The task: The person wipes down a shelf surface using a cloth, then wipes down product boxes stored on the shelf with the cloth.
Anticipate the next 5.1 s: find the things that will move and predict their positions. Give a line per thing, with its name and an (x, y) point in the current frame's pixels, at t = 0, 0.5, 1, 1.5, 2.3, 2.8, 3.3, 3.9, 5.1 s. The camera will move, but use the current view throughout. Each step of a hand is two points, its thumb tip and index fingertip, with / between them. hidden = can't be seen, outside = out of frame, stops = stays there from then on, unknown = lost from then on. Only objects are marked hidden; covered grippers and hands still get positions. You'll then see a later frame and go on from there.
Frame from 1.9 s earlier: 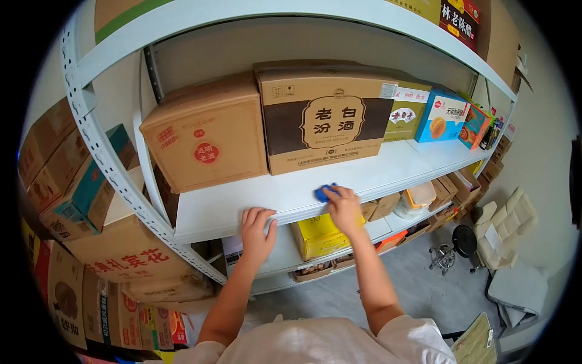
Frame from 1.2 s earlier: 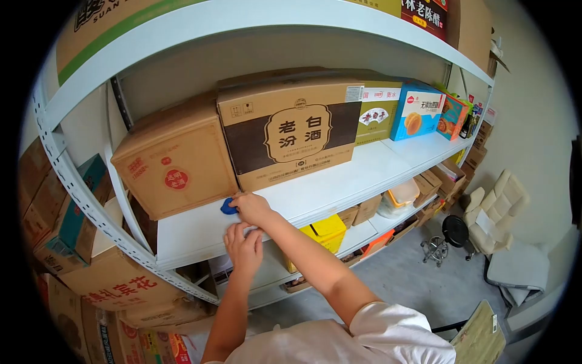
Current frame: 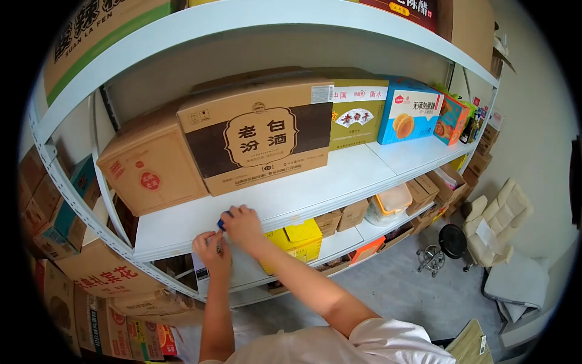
blue cloth: (224, 221) (277, 211) (355, 181) (290, 200) (412, 157) (350, 170) (371, 159) (329, 157) (401, 148)
left hand: (221, 240)/(220, 234) (220, 240)/(218, 233) (222, 242)/(218, 234) (276, 208)/(273, 202) (323, 180)/(308, 167) (326, 181)/(312, 166) (326, 184)/(315, 170) (325, 186)/(314, 173) unknown
right hand: (226, 226)/(227, 218) (283, 221)/(280, 210) (360, 186)/(361, 180) (297, 214)/(294, 201) (414, 163)/(414, 157) (357, 178)/(352, 171) (374, 165)/(368, 160) (333, 170)/(328, 164) (402, 155)/(400, 154)

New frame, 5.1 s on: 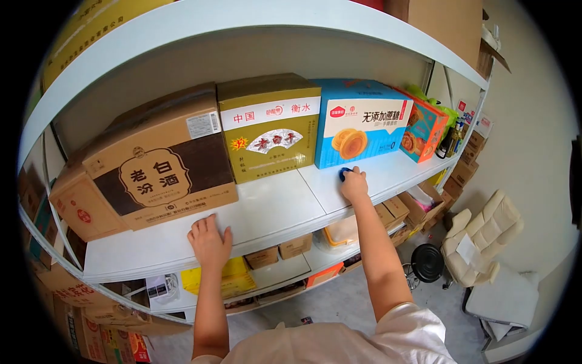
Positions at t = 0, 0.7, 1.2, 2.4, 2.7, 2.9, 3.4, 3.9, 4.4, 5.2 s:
blue cloth: (345, 173) (247, 219) (348, 187) (331, 172) (373, 159) (398, 156) (383, 169) (334, 198) (404, 173) (440, 159)
right hand: (345, 182)/(344, 180) (252, 235)/(246, 223) (354, 198)/(347, 188) (337, 183)/(330, 175) (377, 166)/(371, 161) (400, 164)/(396, 157) (385, 177)/(381, 170) (340, 214)/(333, 201) (406, 182)/(402, 175) (442, 165)/(439, 159)

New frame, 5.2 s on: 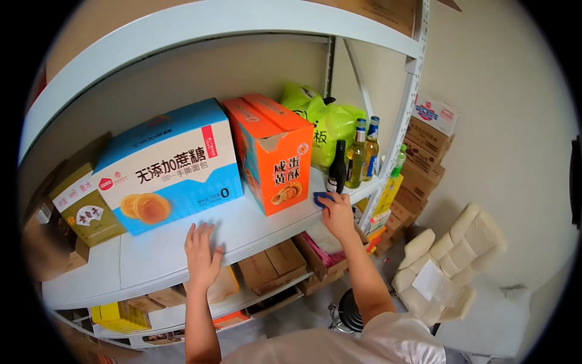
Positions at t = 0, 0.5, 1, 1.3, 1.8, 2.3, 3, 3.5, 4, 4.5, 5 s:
blue cloth: (322, 198) (317, 127) (286, 117) (278, 122) (336, 169) (355, 183) (282, 129) (212, 146) (147, 176) (258, 129) (286, 146)
orange and teal pastry box: (273, 155) (273, 155) (264, 153) (263, 154) (296, 196) (276, 213) (236, 197) (232, 200) (238, 198) (226, 203) (228, 203)
left hand: (217, 250)/(212, 228) (223, 249)/(214, 228) (231, 254)/(221, 230) (234, 255)/(216, 227) (230, 253)/(212, 223) (183, 220)/(159, 185) (160, 216)/(146, 195) stops
right hand: (328, 209)/(321, 199) (324, 146)/(316, 127) (251, 154)/(274, 116) (258, 151)/(270, 133) (316, 217)/(328, 185) (361, 248)/(357, 198) (293, 133)/(278, 126) (226, 150)/(217, 145) (154, 178)/(146, 172) (263, 129)/(262, 125) (296, 145)/(289, 139)

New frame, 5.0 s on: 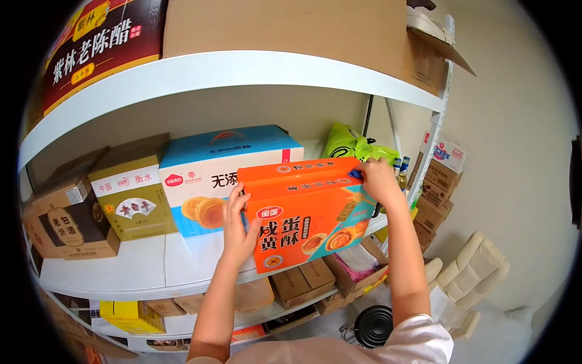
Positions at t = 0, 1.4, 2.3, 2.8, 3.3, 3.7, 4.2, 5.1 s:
blue cloth: (356, 174) (351, 178) (278, 206) (304, 217) (365, 221) (266, 255) (337, 239) (253, 277)
left hand: (257, 217)/(248, 195) (254, 226)/(247, 192) (253, 210)/(260, 196) stops
right hand: (365, 174)/(359, 169) (356, 186)/(348, 176) (278, 228)/(275, 212) (307, 234)/(303, 221) (355, 231)/(367, 220) (270, 267)/(268, 256) (333, 252)/(337, 242) (257, 289)/(252, 283)

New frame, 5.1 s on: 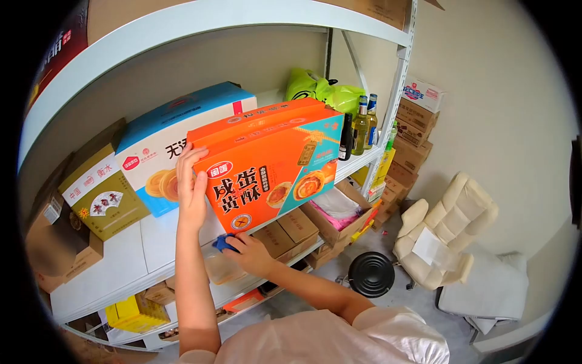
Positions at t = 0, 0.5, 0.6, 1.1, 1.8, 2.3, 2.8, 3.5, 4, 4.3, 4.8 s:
blue cloth: (226, 243) (338, 180) (338, 187) (314, 230) (316, 144) (318, 223) (308, 196) (292, 273) (236, 294) (194, 271) (209, 148)
orange and teal pastry box: (267, 164) (269, 162) (264, 164) (250, 176) (273, 179) (266, 186) (277, 186) (255, 211) (195, 229) (191, 225) (189, 232)
left hand: (203, 171)/(205, 153) (206, 172)/(203, 152) (198, 171)/(192, 150) (291, 192)/(288, 157) (308, 188)/(304, 158) (314, 193)/(309, 165) (314, 192)/(306, 163) (263, 239)/(223, 240) (173, 276)/(126, 265) (167, 273)/(122, 265) (189, 275)/(127, 269)
right hand: (232, 255)/(226, 250) (338, 185)/(339, 172) (337, 191)/(338, 178) (316, 240)/(319, 220) (317, 155)/(321, 133) (320, 232)/(321, 212) (306, 202)/(308, 188) (290, 278)/(286, 264) (241, 299)/(231, 286) (203, 274)/(189, 259) (210, 152)/(211, 138)

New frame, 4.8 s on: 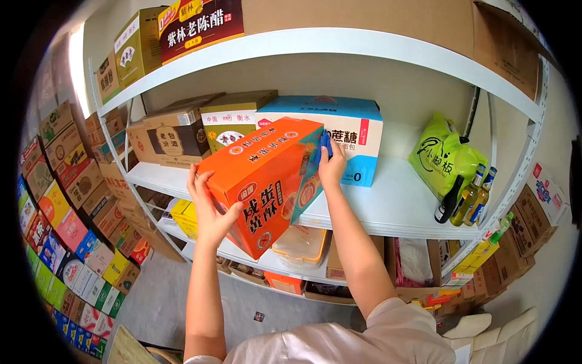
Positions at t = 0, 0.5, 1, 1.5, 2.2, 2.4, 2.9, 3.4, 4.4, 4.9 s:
blue cloth: (326, 144) (257, 217) (282, 209) (316, 198) (253, 220) (315, 207) (315, 186) (291, 194) (296, 200) (309, 197)
orange and teal pastry box: (264, 180) (267, 178) (264, 179) (261, 176) (258, 170) (257, 163) (259, 158) (263, 162) (256, 160) (250, 161)
left hand: (243, 202)/(210, 171) (240, 204)/(209, 174) (229, 196)/(200, 164) (213, 181)/(196, 153) (206, 167)/(193, 145) (199, 163)/(182, 149) (270, 152)/(262, 135) (250, 152)/(243, 140) (256, 154)/(245, 139) (254, 156)/(245, 139)
right hand: (324, 147)/(330, 137) (263, 228)/(263, 208) (289, 219)/(285, 204) (316, 205)/(322, 196) (256, 229)/(256, 218) (316, 212)/(322, 203) (316, 188)/(319, 180) (296, 202)/(296, 186) (299, 207)/(302, 198) (311, 200)/(314, 191)

